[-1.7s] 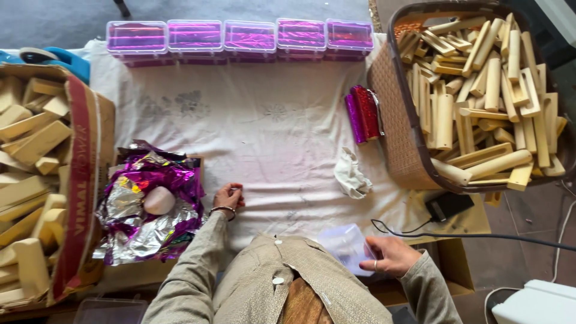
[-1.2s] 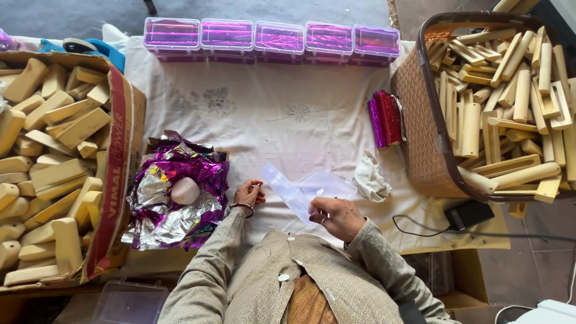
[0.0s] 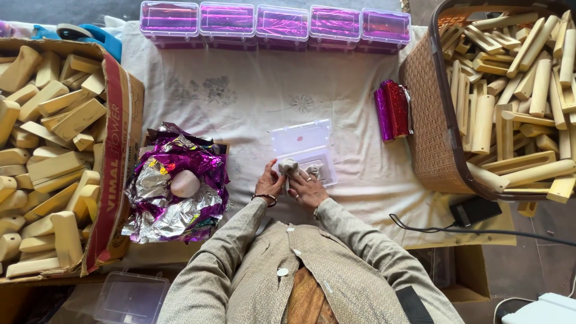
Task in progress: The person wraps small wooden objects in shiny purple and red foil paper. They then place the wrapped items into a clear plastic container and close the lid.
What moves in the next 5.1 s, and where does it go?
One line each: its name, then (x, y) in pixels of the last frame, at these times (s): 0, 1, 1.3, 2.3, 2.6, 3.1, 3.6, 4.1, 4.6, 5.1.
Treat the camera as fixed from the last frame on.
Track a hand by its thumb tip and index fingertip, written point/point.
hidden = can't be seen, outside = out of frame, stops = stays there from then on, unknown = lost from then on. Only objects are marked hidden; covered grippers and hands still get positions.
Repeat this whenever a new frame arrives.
clear plastic hinged container: (304, 157) (308, 162) (307, 160) (309, 157) (318, 164) (319, 174) (311, 176) (314, 175) (313, 173) (309, 158)
white wiping cloth: (295, 169) (291, 173) (319, 163) (363, 172) (362, 171) (358, 158) (323, 156) (344, 155) (320, 164) (334, 186)
left hand: (286, 178)/(274, 160) (283, 177)/(276, 160) (283, 175)/(276, 159) (286, 160)/(264, 142) (277, 141)/(286, 138) (304, 189)/(297, 163) (303, 191)/(291, 161) (311, 176)/(292, 158) (316, 187)/(311, 163) (289, 149)/(282, 135)
right hand: (293, 184)/(290, 170) (297, 189)/(286, 179) (313, 172)/(314, 161) (362, 190)/(359, 178) (358, 190)/(357, 175) (359, 166)/(359, 154) (315, 173)/(317, 161) (340, 161)/(345, 153) (320, 164)/(321, 158) (352, 153)/(339, 145)

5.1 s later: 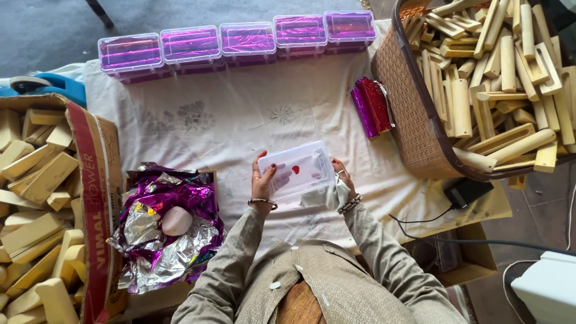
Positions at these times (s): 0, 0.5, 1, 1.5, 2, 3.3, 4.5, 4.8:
clear plastic hinged container: (296, 169) (296, 167) (308, 177) (289, 158) (298, 172) (308, 182) (302, 177) (304, 167)
white wiping cloth: (326, 194) (335, 185) (339, 183) (317, 179) (322, 147) (333, 159) (321, 152) (273, 176)
left hand: (274, 166)/(264, 152) (274, 165)/(269, 158) (289, 179)/(292, 175) (286, 178)/(278, 171) (284, 180)/(281, 175) (292, 180)/(283, 163) (278, 175)/(275, 167) (278, 176)/(277, 173)
right hand: (338, 157)/(323, 151) (343, 147)/(324, 149) (347, 155)/(317, 154) (321, 173)/(319, 159) (318, 153)/(325, 141) (333, 158)/(327, 157) (318, 168)/(317, 155) (274, 185)/(276, 166)

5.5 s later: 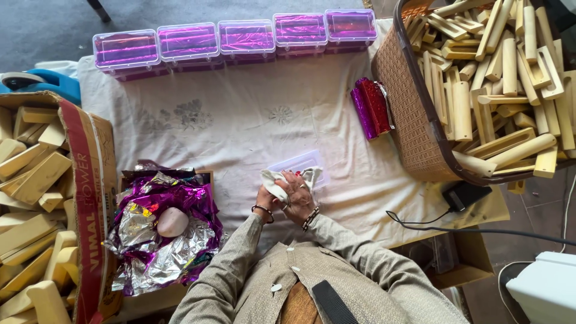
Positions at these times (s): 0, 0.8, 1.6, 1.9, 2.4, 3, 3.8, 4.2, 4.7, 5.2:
clear plastic hinged container: (299, 172) (300, 176) (289, 184) (292, 178) (290, 179) (291, 173) (292, 161) (275, 156) stops
white wiping cloth: (281, 183) (372, 173) (378, 176) stops
red foil-wrapped wooden piece: (374, 107) (374, 107) (374, 107) (374, 107) (374, 107) (374, 107) (374, 107) (378, 104) (373, 108) (332, 161)
left hand: (282, 186)/(277, 177) (287, 184)/(281, 176) (268, 176)/(261, 165) (277, 186)/(260, 168) (275, 184)/(259, 164) (267, 189)/(262, 178) (274, 186)/(259, 170) (264, 188)/(250, 173) (262, 184)/(254, 170) (267, 186)/(268, 173)
right hand: (281, 192)/(283, 175) (367, 181)/(376, 164) (314, 190)/(315, 177) (316, 174)/(318, 169) (317, 169)/(320, 167) (321, 160)/(319, 160) (379, 141)/(390, 133) (376, 126)/(395, 115) (381, 132)/(383, 127) (350, 172)/(347, 168)

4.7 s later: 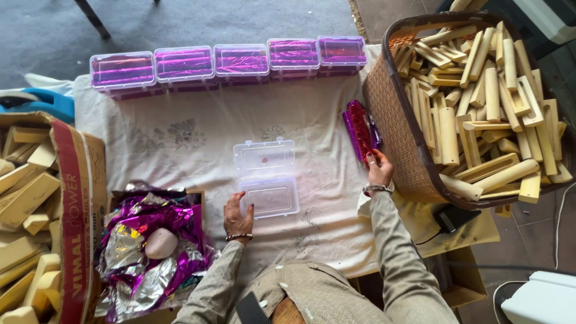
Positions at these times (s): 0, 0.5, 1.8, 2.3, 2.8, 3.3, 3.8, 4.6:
red foil-wrapped wooden piece: (361, 131) (322, 182) (327, 178) (322, 179) (282, 206) (283, 202) (280, 198) (270, 203)
left hand: (250, 207)/(242, 192) (255, 208)/(257, 195) (264, 211)/(266, 201) (259, 203)/(255, 191) (262, 213)/(261, 188) (258, 203)/(258, 197) (257, 199)/(257, 194) (238, 209)/(235, 191)
right hand: (369, 153)/(372, 148) (339, 193)/(337, 189) (338, 193)/(344, 183) (335, 196)/(331, 190) (304, 205)/(297, 204) (306, 189)/(299, 192) (300, 199)/(295, 187) (288, 203)/(284, 193)

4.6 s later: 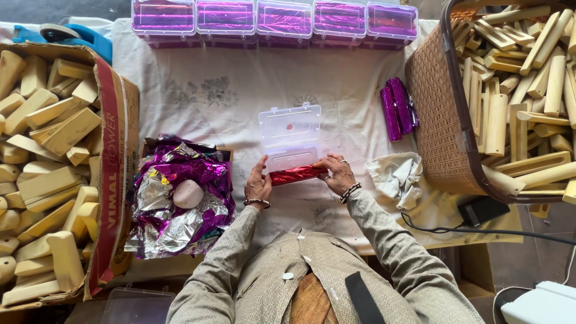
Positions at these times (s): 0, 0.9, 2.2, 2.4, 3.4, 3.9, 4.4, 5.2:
purple foil-wrapped wooden piece: (390, 114) (390, 114) (387, 117) (371, 132) (333, 162) (308, 175) (297, 161) (293, 167)
left hand: (266, 176)/(265, 158) (285, 184)/(280, 170) (257, 174)/(256, 170) (257, 174)/(257, 169) (282, 171)/(273, 148) (285, 175)/(290, 166) (281, 167)/(279, 156) (277, 173)/(275, 168)
right hand: (317, 177)/(314, 166) (319, 175)/(315, 169) (386, 140)/(394, 134) (377, 153)/(380, 146) (356, 176)/(348, 171) (336, 171)/(326, 166) (321, 163)/(319, 151) (312, 163)/(312, 161)

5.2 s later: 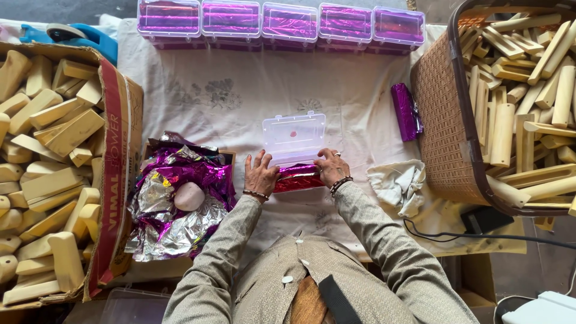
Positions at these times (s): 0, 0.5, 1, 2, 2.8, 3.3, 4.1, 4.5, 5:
purple foil-wrapped wooden piece: (406, 112) (406, 112) (402, 109) (383, 124) (320, 191) (302, 192) (300, 174) (298, 162) (296, 162)
left hand: (280, 175)/(277, 170) (263, 172)/(254, 160) (256, 170)/(254, 165) (259, 169)/(258, 163) (299, 191)/(305, 158) (281, 190)/(282, 179) (280, 174)/(279, 169) (281, 163)/(277, 159) (278, 163)/(275, 158)
right hand: (315, 166)/(315, 164) (370, 140)/(370, 135) (404, 132)/(408, 120) (381, 149)/(391, 135) (347, 192)/(331, 186) (334, 191)/(323, 184) (324, 171)/(322, 165) (318, 154)/(317, 149) (317, 151)/(316, 147)

